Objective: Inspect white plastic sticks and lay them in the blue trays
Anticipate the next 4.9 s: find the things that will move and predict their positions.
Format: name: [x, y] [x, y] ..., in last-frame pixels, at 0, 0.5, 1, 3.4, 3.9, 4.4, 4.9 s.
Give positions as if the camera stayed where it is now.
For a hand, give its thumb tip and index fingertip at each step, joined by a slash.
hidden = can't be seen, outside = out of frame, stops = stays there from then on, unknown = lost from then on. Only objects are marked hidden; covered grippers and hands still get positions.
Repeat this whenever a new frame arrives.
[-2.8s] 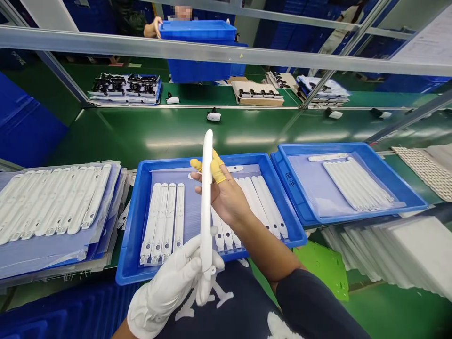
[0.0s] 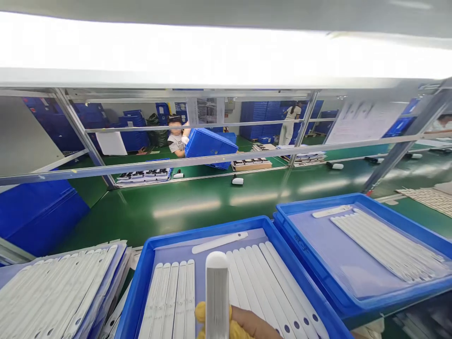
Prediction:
white plastic stick: hidden [212, 309] [207, 291] [199, 316] stops
white plastic stick: [219, 337] [219, 337] [219, 337] [215, 318] outside [214, 322] [209, 289]

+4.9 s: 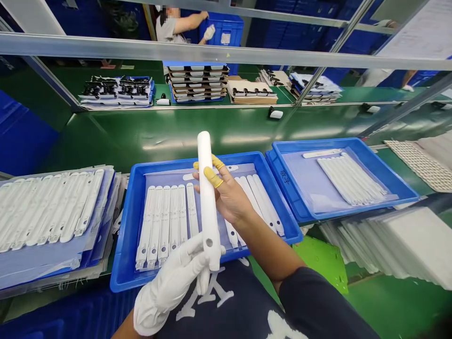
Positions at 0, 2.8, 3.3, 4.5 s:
white plastic stick: [208, 204] [209, 221] stops
white plastic stick: hidden [220, 223] [216, 197] [216, 209]
left hand: [211, 249]/[221, 247] [230, 284]/[236, 257] [221, 250]/[228, 244] [218, 234]/[223, 216]
right hand: [202, 163]/[204, 156] [222, 198]/[205, 185] [215, 166]/[212, 154] [215, 205]/[213, 200]

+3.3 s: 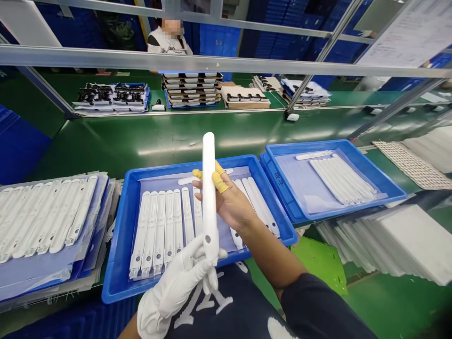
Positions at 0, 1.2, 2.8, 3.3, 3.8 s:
white plastic stick: [210, 201] [211, 212] hidden [205, 205] [205, 205]
white plastic stick: [237, 237] [237, 237] [216, 227] [238, 248] [219, 227]
left hand: [215, 253]/[223, 247] [214, 238]/[219, 220] unknown
right hand: [207, 170]/[205, 159] [211, 209]/[208, 204] [229, 209]/[202, 220] [226, 193]/[232, 206] [222, 184]/[205, 186]

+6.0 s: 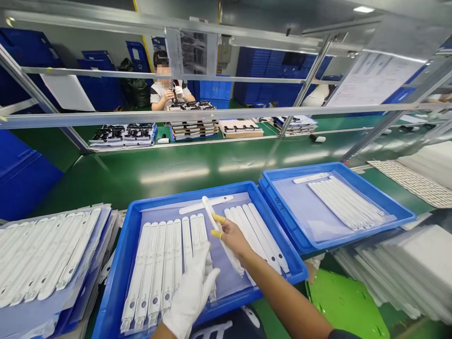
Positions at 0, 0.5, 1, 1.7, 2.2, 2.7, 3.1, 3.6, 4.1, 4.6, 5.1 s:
white plastic stick: [223, 236] [214, 240] stops
white plastic stick: [235, 231] [235, 231] [234, 246] [228, 239] hidden [208, 251] [212, 235] [219, 241] [225, 239] [224, 252] [224, 252]
white plastic stick: [247, 239] [247, 239] [247, 239] [247, 239] [247, 239] [247, 239] [247, 239] [247, 239] [247, 239] [247, 239] [238, 235]
left hand: [214, 267]/[209, 242] [213, 264]/[216, 250] [216, 270]/[217, 257] [220, 282]/[219, 260] unknown
right hand: [210, 235]/[205, 219] [228, 236]/[225, 223] [228, 234]/[229, 226] [223, 221]/[220, 218] [225, 228]/[193, 231] [207, 210]/[197, 205] [209, 202]/[209, 190] [226, 229]/[210, 224] [213, 222]/[210, 215] [234, 229]/[232, 220] [238, 222]/[235, 217]

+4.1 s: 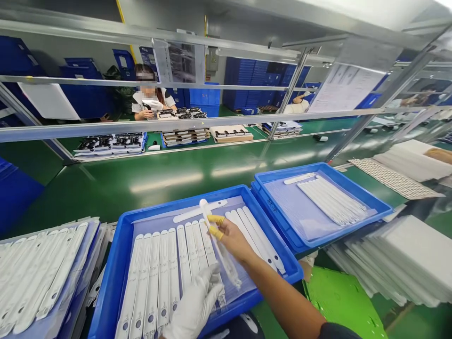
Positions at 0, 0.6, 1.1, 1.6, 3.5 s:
white plastic stick: [220, 245] [220, 258] stops
white plastic stick: [242, 240] [242, 240] [234, 241] [214, 272] [230, 243]
left hand: [219, 283]/[220, 264] [219, 271]/[223, 251] [225, 278]/[218, 253] [211, 272]/[213, 286] [227, 285]/[228, 269]
right hand: [208, 228]/[205, 221] [229, 234]/[227, 224] [233, 226]/[229, 221] [223, 238]/[196, 256] [216, 231]/[213, 217]

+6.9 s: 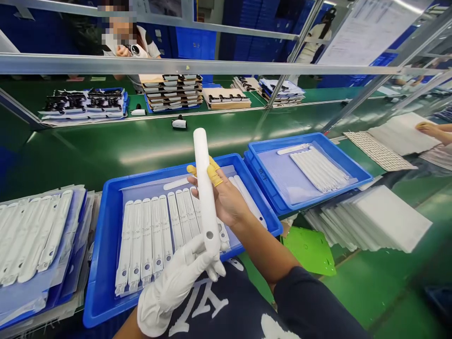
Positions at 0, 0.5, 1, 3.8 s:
white plastic stick: [206, 196] [214, 203] [228, 205] hidden
left hand: [216, 247]/[220, 258] [224, 251]/[230, 239] [229, 241]/[231, 228] unknown
right hand: [203, 163]/[200, 157] [220, 194]/[202, 188] [219, 193]/[213, 184] unknown

